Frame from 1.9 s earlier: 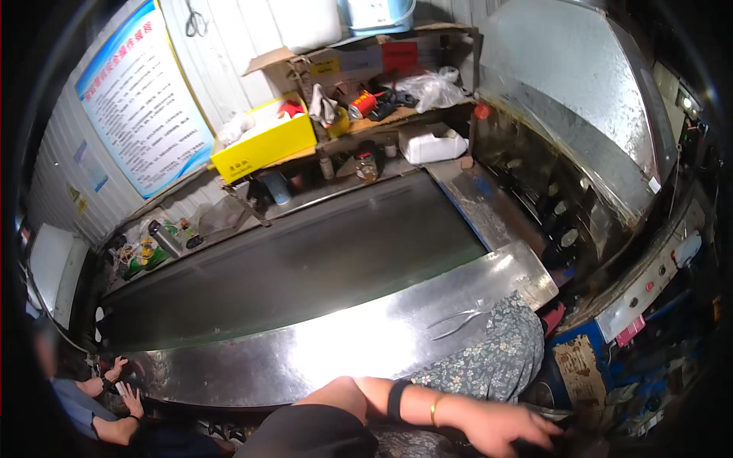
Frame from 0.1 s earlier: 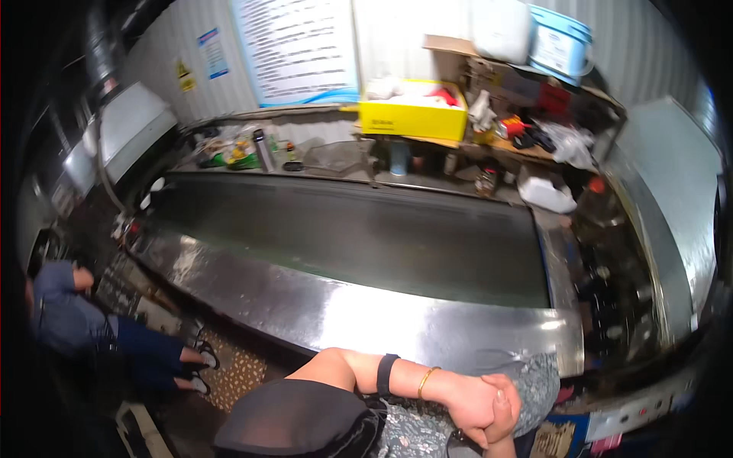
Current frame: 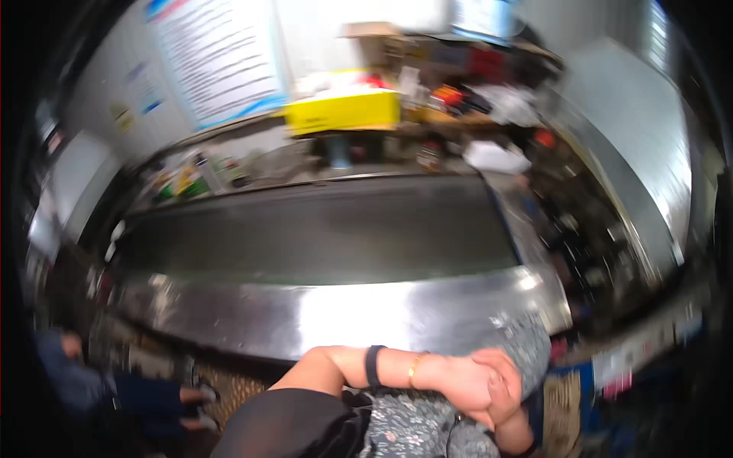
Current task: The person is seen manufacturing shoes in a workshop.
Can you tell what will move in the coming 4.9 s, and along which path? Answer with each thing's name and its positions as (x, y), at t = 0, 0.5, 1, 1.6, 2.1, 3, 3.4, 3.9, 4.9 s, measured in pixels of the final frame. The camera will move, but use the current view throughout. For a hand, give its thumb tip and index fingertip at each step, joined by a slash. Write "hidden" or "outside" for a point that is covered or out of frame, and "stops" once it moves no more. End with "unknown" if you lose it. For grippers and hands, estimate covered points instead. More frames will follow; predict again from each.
left hand: (477, 417)/(486, 401) (479, 424)/(515, 391) (483, 422)/(507, 388) (493, 425)/(488, 410) (481, 451)/(490, 430) (495, 450)/(519, 433) (526, 440)/(537, 432) (532, 420)/(538, 406) (521, 425)/(529, 404)
right hand: (489, 381)/(479, 361) (491, 417)/(501, 388) (481, 451)/(492, 418) (496, 453)/(495, 441) (478, 457)/(489, 455) (486, 454)/(492, 445) (501, 446)/(511, 440) (510, 415)/(511, 414) (496, 437)/(498, 428)

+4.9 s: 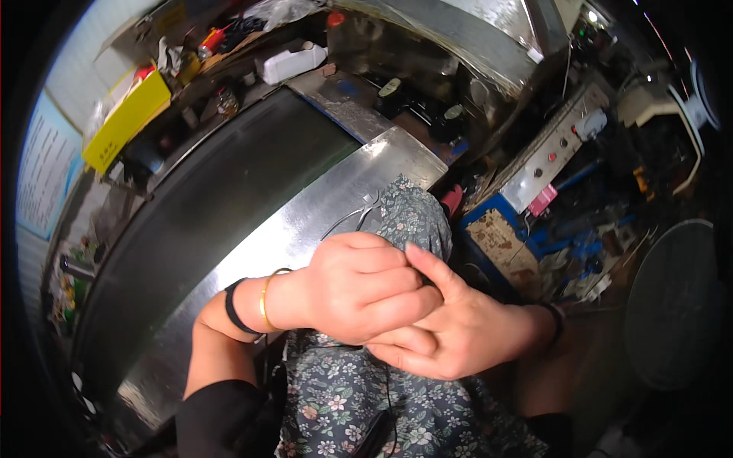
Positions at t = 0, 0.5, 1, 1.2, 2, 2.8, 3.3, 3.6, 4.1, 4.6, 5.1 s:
left hand: (416, 325)/(405, 297) (416, 316)/(426, 301) (440, 331)/(428, 310) (442, 322)/(435, 304) (412, 313)/(416, 298) (429, 307)/(442, 282) (424, 322)/(422, 302) (423, 311)/(419, 290) (422, 312)/(421, 295) (427, 307)/(438, 294) (419, 331)/(413, 275)
right hand: (404, 346)/(397, 336) (412, 358)/(400, 343) (412, 373)/(399, 356) (421, 356)/(404, 342) (407, 344)/(387, 333) (413, 346)/(404, 337) (417, 360)/(412, 346) (412, 337)/(411, 326) (412, 334)/(415, 327) (406, 331)/(392, 324) (403, 331)/(402, 320)

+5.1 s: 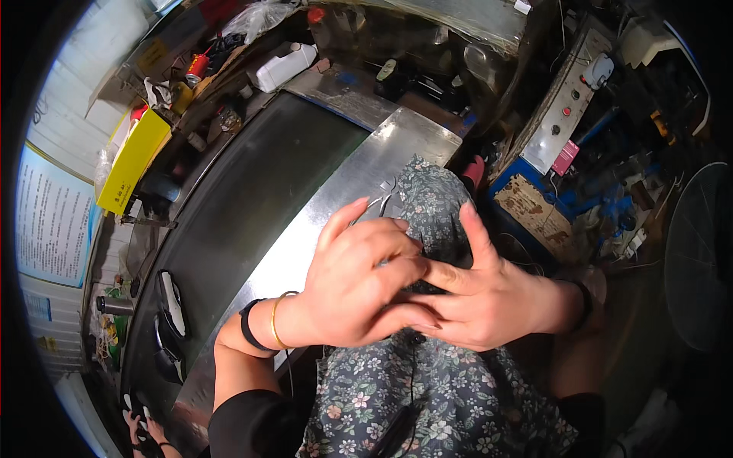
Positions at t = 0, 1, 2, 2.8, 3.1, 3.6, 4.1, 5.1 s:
left hand: (436, 324)/(422, 266) (456, 294)/(457, 270) (443, 297)/(432, 276) (418, 302)/(456, 265) (428, 336)/(459, 326) (434, 336)/(443, 321) (413, 315)/(430, 302) (427, 293)/(436, 279)
right hand: (425, 323)/(424, 311) (435, 306)/(437, 298) (434, 298)/(430, 289) (449, 269)/(446, 245) (436, 308)/(438, 289) (425, 301)/(421, 287) (403, 270)/(403, 260) (428, 252)/(425, 242)

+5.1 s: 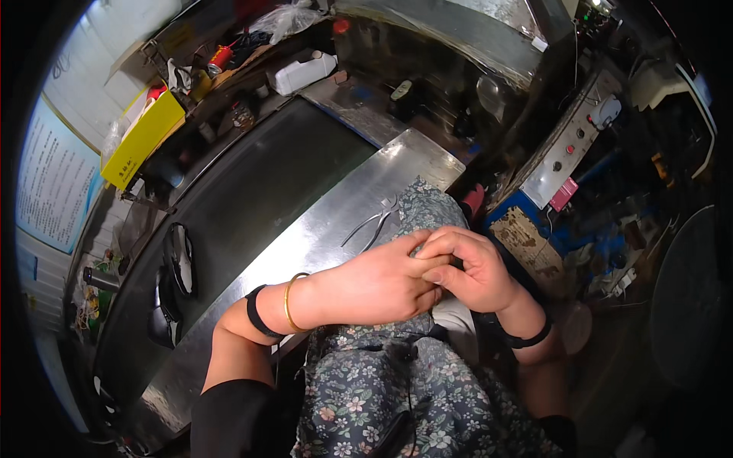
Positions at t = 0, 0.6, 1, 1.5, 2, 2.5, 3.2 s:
left hand: (420, 307)/(430, 295) (437, 304)/(444, 290) (426, 303)/(427, 293) (434, 310)/(451, 300) (430, 313)/(453, 291) (420, 308)/(430, 283) (203, 223)/(208, 206)
right hand: (426, 267)/(423, 258) (420, 280)/(424, 269) (413, 279)/(419, 270) (437, 278)/(442, 259) (432, 305)/(435, 274) (415, 293)/(417, 270) (469, 225)/(429, 218)

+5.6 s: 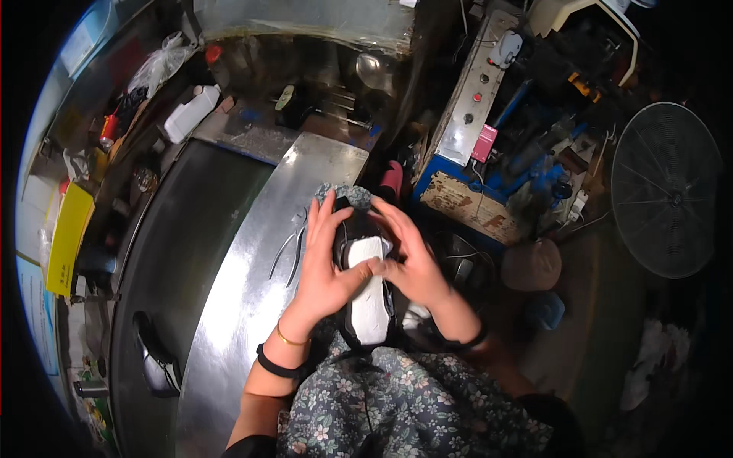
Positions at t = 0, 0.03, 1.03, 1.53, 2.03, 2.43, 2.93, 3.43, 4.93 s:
black leather shoe with white insole: (366, 284) (365, 285) (336, 293) (330, 293) (342, 300) (351, 315) (343, 306) (385, 328) (327, 114)
black leather shoe with white insole: (156, 357) (156, 357) (156, 357) (156, 357) (156, 357) (156, 357) (156, 357) (156, 357) (185, 279)
left hand: (371, 261)/(350, 208) (369, 259)/(349, 207) (340, 257)/(318, 222) (293, 246)/(300, 229) (310, 287)/(312, 266) (359, 248)/(356, 231) (360, 245)/(362, 223) (367, 286)/(345, 188) (188, 279)/(181, 263)
right hand: (365, 255)/(370, 229) (369, 263)/(374, 234) (354, 269)/(358, 259) (351, 301)/(360, 262) (352, 313)/(376, 263) (369, 233)/(351, 227) (369, 240)/(359, 217) (452, 264)/(428, 252) (463, 254)/(464, 249)

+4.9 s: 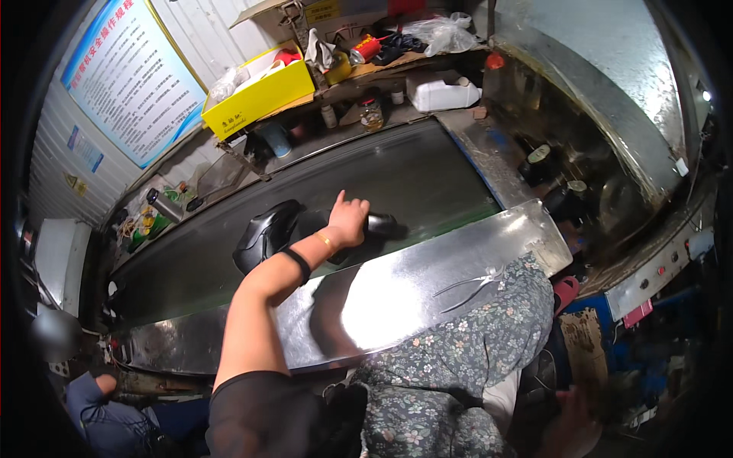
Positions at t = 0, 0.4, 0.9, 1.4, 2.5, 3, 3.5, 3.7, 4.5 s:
black leather shoe with white insole: (357, 229) (525, 364) (527, 398) (529, 387) (517, 377) (498, 378) (497, 396) (504, 388) (501, 418)
left hand: (355, 229)/(360, 211) (468, 344)/(505, 345) (542, 340)/(551, 299) (543, 366)/(563, 327) (529, 333)/(539, 302) (479, 351)/(486, 319) (539, 344)/(546, 331) (538, 340)/(549, 327) (531, 376)/(562, 359)
right hand: (568, 395)/(571, 391) (576, 309)/(579, 289) (530, 367)/(549, 348) (524, 385)/(534, 360) (517, 381)/(532, 354) (487, 383)/(527, 360) (551, 337)/(536, 319) (555, 334)/(539, 324) (578, 424)/(578, 402)

